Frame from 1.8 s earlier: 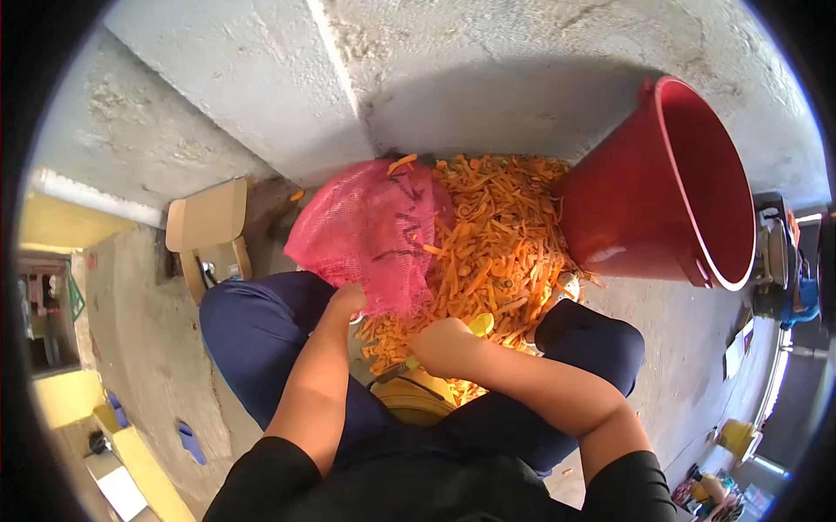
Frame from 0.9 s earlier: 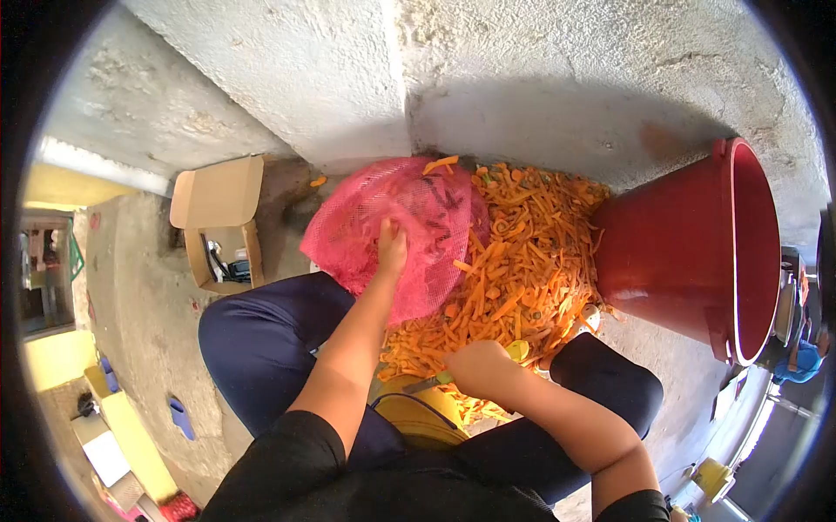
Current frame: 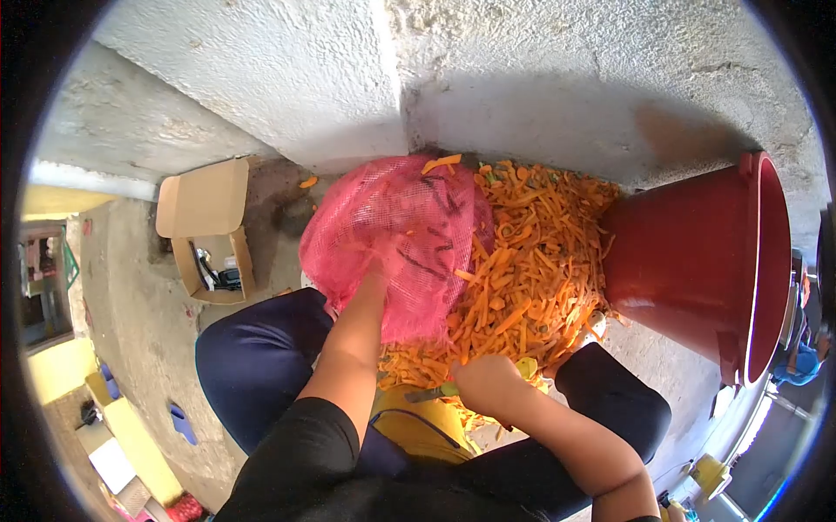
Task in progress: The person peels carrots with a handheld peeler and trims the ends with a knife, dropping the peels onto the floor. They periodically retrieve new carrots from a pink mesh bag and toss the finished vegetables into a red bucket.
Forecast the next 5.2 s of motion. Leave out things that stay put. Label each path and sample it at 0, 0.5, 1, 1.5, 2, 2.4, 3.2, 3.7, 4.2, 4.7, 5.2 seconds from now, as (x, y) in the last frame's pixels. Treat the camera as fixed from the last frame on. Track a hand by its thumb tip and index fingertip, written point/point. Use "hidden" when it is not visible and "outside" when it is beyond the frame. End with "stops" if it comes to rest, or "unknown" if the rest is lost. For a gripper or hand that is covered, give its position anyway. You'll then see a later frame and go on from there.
pink mesh bag: (395, 243) (397, 243) (397, 249) (392, 247) (394, 245) (393, 246) (413, 310) stops
carrot with green stem: hidden hidden hidden hidden hidden hidden (433, 489) (494, 491) (544, 387) (561, 438) (543, 414)
orange plastic peeler: hidden (509, 414) (507, 409) (503, 400) (502, 400) (535, 405) (629, 411) (616, 405) (625, 407) (680, 338) (612, 428)
knife with yellow-green handle: (438, 391) (447, 383) (447, 374) (445, 367) (445, 366) (456, 376) (684, 384) (659, 393) (679, 400) (704, 350) (662, 428)
left hand: (404, 240)/(397, 230) (395, 251)/(387, 242) (358, 257)/(348, 251) (346, 244)/(335, 239) (348, 234)/(337, 228) (366, 240)/(354, 232) (410, 507)/(437, 474) (513, 500)/(546, 448) (557, 351)/(588, 361) (582, 405)/(592, 422) (565, 371)/(597, 378)
right hand: (470, 389)/(469, 381) (479, 379)/(477, 374) (476, 370)/(476, 361) (475, 361)/(475, 355) (475, 361)/(473, 354) (480, 376)/(481, 363) (657, 385)/(639, 379) (645, 385)/(626, 381) (655, 389)/(654, 374) (701, 331)/(704, 332) (637, 416)/(655, 393)

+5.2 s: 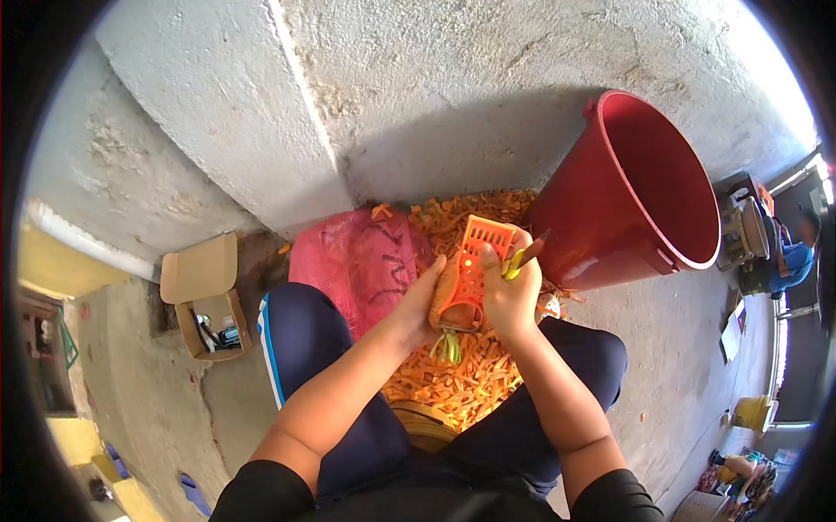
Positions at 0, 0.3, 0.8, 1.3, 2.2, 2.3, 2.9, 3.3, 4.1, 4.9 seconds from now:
carrot with green stem: (448, 298) (453, 309) (454, 309) (449, 311) (448, 311) (453, 323) (444, 311) (458, 328) (456, 327) (452, 330)
orange plastic peeler: (477, 264) (474, 267) (513, 229) (471, 263) (472, 263) (493, 239) (462, 276) (507, 236) (495, 243) (475, 262)
knife with yellow-green handle: (524, 256) (514, 259) (561, 215) (511, 249) (515, 247) (537, 226) (509, 267) (549, 222) (537, 229) (513, 252)
left hand: (441, 254)/(477, 262) (445, 262)/(476, 268) (451, 267)/(476, 288) (449, 263)/(476, 273) (440, 260)/(471, 266) (447, 277)/(479, 289) (442, 268)/(468, 274) (451, 283)/(479, 313) (451, 284)/(475, 294) (444, 277)/(471, 291)
right hand: (483, 244)/(494, 231) (481, 247)/(496, 233) (526, 210)/(534, 205) (481, 240)/(493, 234) (480, 242)/(483, 234) (504, 221)/(512, 218) (469, 255)/(478, 241) (517, 216)/(524, 216) (503, 225)/(512, 219) (487, 241)/(498, 233)

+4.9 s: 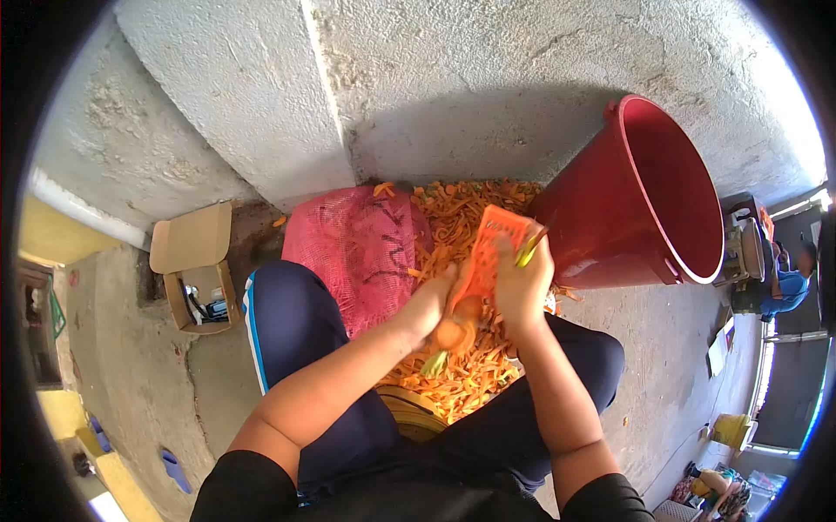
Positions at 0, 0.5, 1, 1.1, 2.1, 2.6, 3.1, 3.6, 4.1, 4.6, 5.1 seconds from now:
carrot with green stem: (456, 321) (450, 289) (457, 315) (456, 312) (465, 297) (464, 299) (459, 289) (467, 285) (459, 295) (465, 289) (452, 301)
orange plastic peeler: (490, 253) (495, 257) (476, 268) (477, 265) (504, 236) (558, 216) (500, 239) (504, 239) (528, 224) (501, 239) (521, 221)
knife with yellow-green handle: (530, 247) (552, 250) (516, 260) (517, 259) (552, 227) (594, 221) (553, 237) (552, 231) (586, 218) (540, 238) (574, 220)
left hand: (453, 265)/(479, 282) (449, 254)/(476, 265) (452, 264)/(479, 271) (452, 260)/(479, 266) (479, 294)/(471, 257) (467, 285)/(478, 273) (445, 248)/(479, 257) (484, 316)/(487, 245) (445, 258)/(482, 283) (453, 254)/(484, 262) (451, 265)/(475, 285)
right hand: (504, 232)/(516, 225) (510, 237)/(512, 230) (488, 248)/(503, 237) (489, 244)/(505, 233) (519, 217)/(522, 214) (581, 198)/(581, 200) (516, 222)/(520, 216) (525, 219)/(525, 217) (550, 203)/(546, 206) (520, 219)/(529, 222) (542, 206)/(538, 207)

